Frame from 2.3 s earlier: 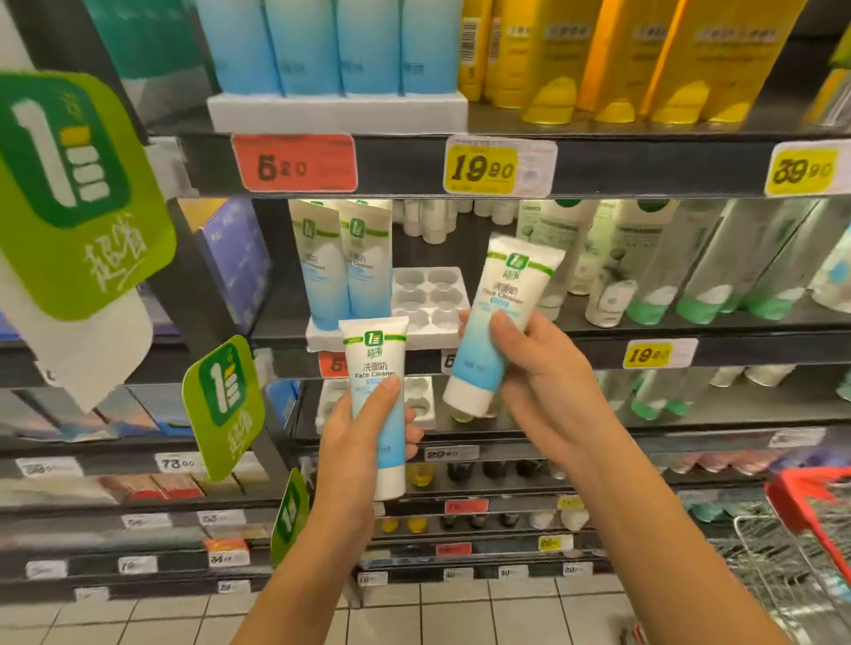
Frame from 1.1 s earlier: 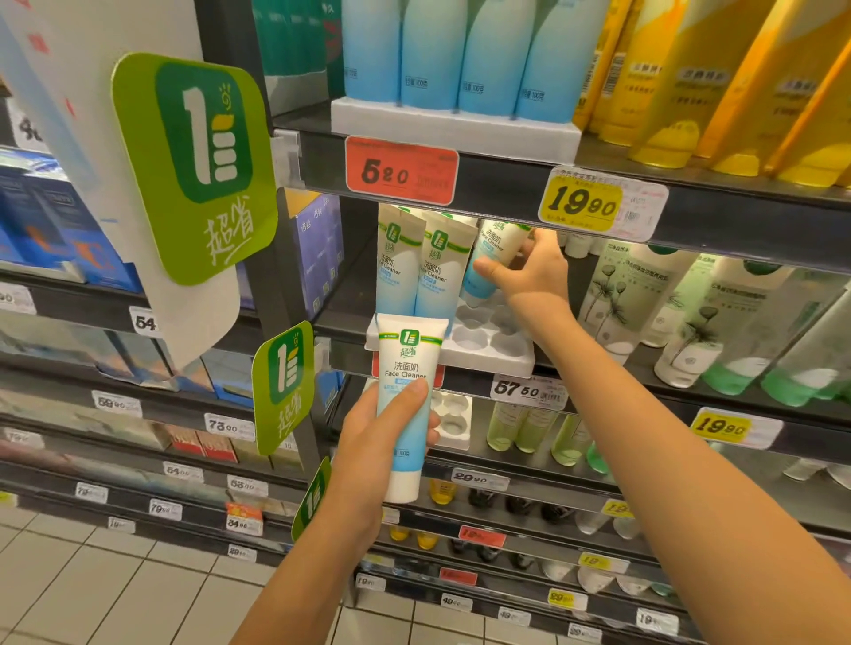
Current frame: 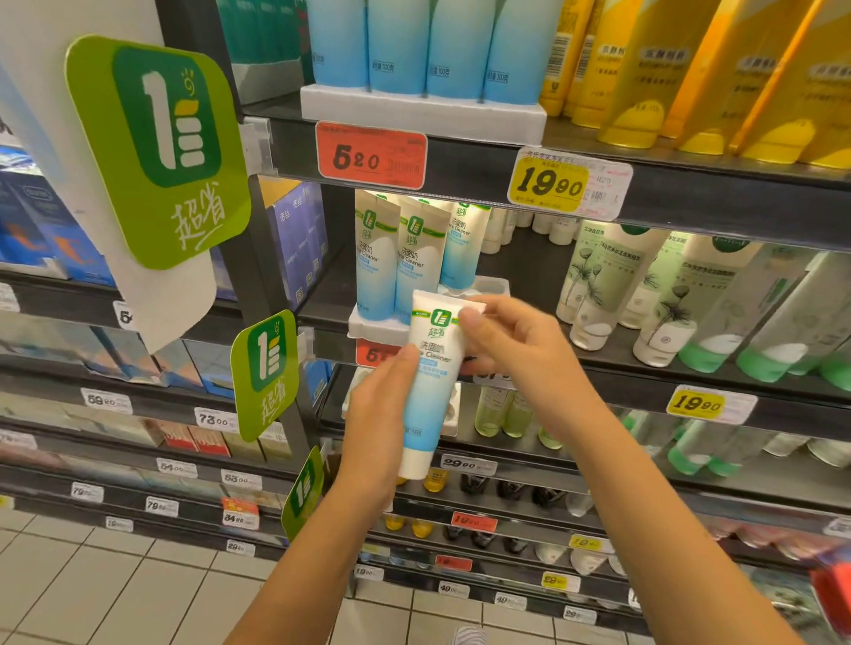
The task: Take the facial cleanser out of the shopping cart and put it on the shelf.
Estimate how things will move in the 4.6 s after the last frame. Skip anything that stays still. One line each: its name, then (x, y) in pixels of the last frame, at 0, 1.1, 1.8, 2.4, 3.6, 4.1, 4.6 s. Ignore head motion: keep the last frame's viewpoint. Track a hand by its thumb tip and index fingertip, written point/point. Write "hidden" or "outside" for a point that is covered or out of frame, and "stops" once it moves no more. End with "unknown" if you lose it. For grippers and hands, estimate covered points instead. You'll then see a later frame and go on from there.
white and blue facial cleanser tube: (431, 383) (469, 253) stops
left hand: (416, 350)/(438, 357) (373, 328)/(353, 311) (384, 380)/(380, 368) (653, 595)/(668, 592) outside outside outside
right hand: (459, 318)/(452, 305) (465, 232)/(492, 236) (502, 300)/(529, 274) outside outside outside outside

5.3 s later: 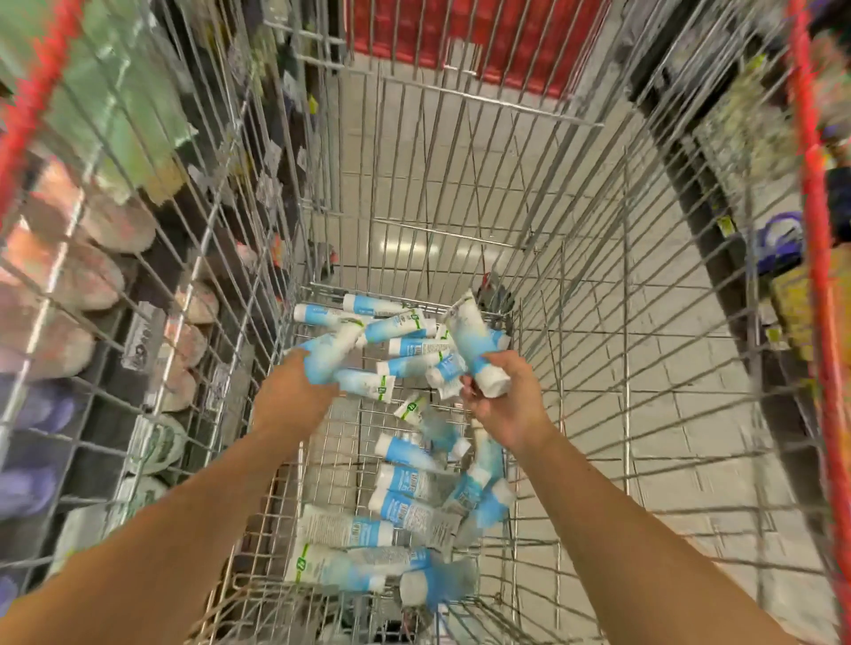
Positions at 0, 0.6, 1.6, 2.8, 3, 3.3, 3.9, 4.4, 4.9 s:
white and blue facial cleanser tube: (328, 354) (196, 574) hidden hidden hidden hidden hidden hidden hidden
white and blue facial cleanser tube: (476, 343) outside hidden hidden hidden hidden hidden hidden hidden
left hand: (337, 369)/(313, 357) (289, 636)/(293, 493) unknown
right hand: (476, 363)/(472, 358) outside unknown

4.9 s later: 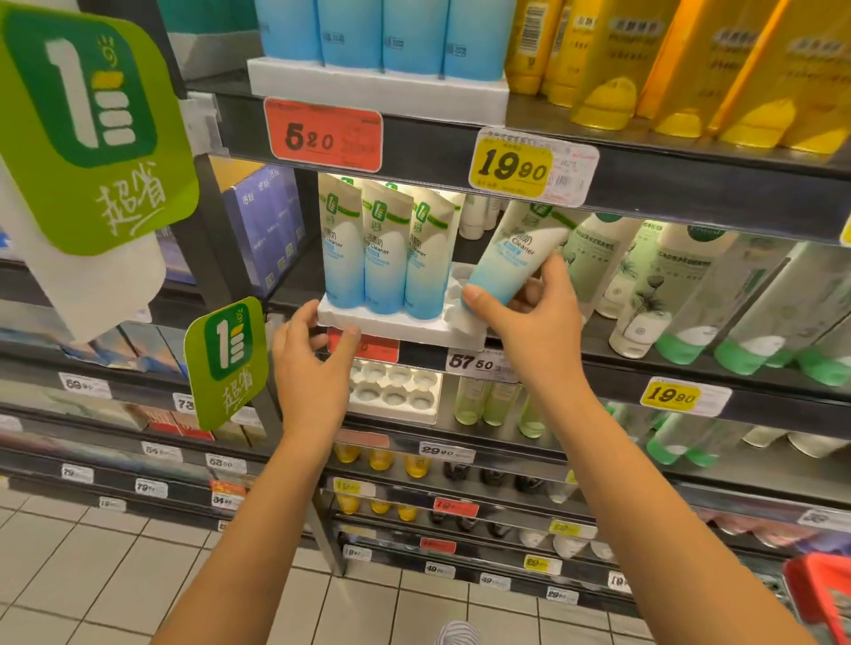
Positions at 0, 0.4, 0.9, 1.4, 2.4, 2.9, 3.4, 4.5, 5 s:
white and blue facial cleanser tube: (513, 259) (494, 235) (474, 236) stops
left hand: (349, 321)/(319, 294) (346, 318)/(320, 296) (346, 319)/(321, 296) (353, 397)/(353, 380) outside outside outside outside outside
right hand: (466, 287)/(508, 259) (467, 237)/(505, 217) (451, 253)/(477, 240) (501, 337)/(509, 321) outside outside outside outside outside

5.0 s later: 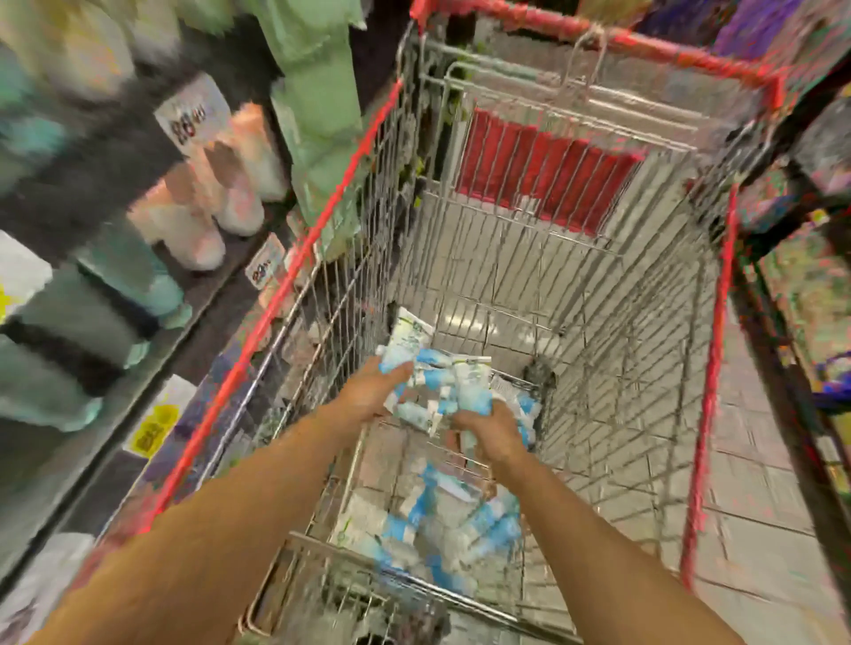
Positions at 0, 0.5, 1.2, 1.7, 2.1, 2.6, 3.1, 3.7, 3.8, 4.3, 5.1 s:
white and blue facial cleanser tube: (402, 352) (362, 630) hidden hidden hidden hidden hidden hidden hidden hidden hidden
white and blue facial cleanser tube: (472, 395) (486, 513) hidden hidden hidden hidden hidden hidden hidden hidden hidden
left hand: (409, 367)/(406, 377) outside/(380, 629) unknown
right hand: (452, 424)/(461, 417) (439, 610)/(457, 530) unknown

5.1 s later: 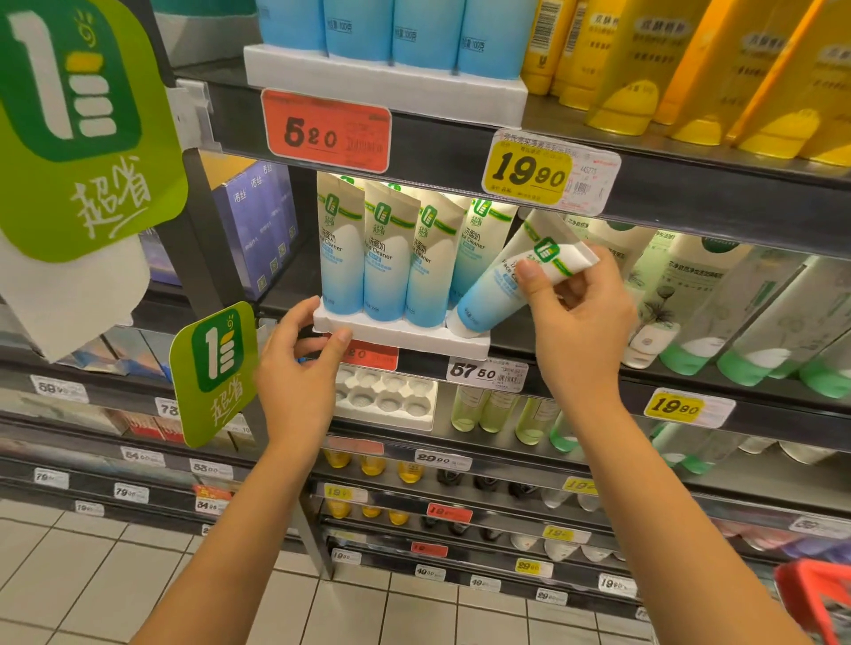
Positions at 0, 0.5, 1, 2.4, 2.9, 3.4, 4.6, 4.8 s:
white and blue facial cleanser tube: (519, 277) (480, 267) (471, 259) (471, 259) (471, 259) hidden hidden hidden
white display tray with tubes: (402, 332) (402, 332) (402, 334) (386, 311) (386, 311) hidden hidden hidden
left hand: (340, 326)/(316, 293) (340, 325)/(316, 292) (340, 320)/(320, 291) (329, 349)/(334, 326) (589, 519)/(609, 519) outside outside outside
right hand: (525, 257)/(545, 252) (470, 251)/(497, 248) (460, 350)/(489, 314) (506, 376)/(506, 353) outside outside outside outside

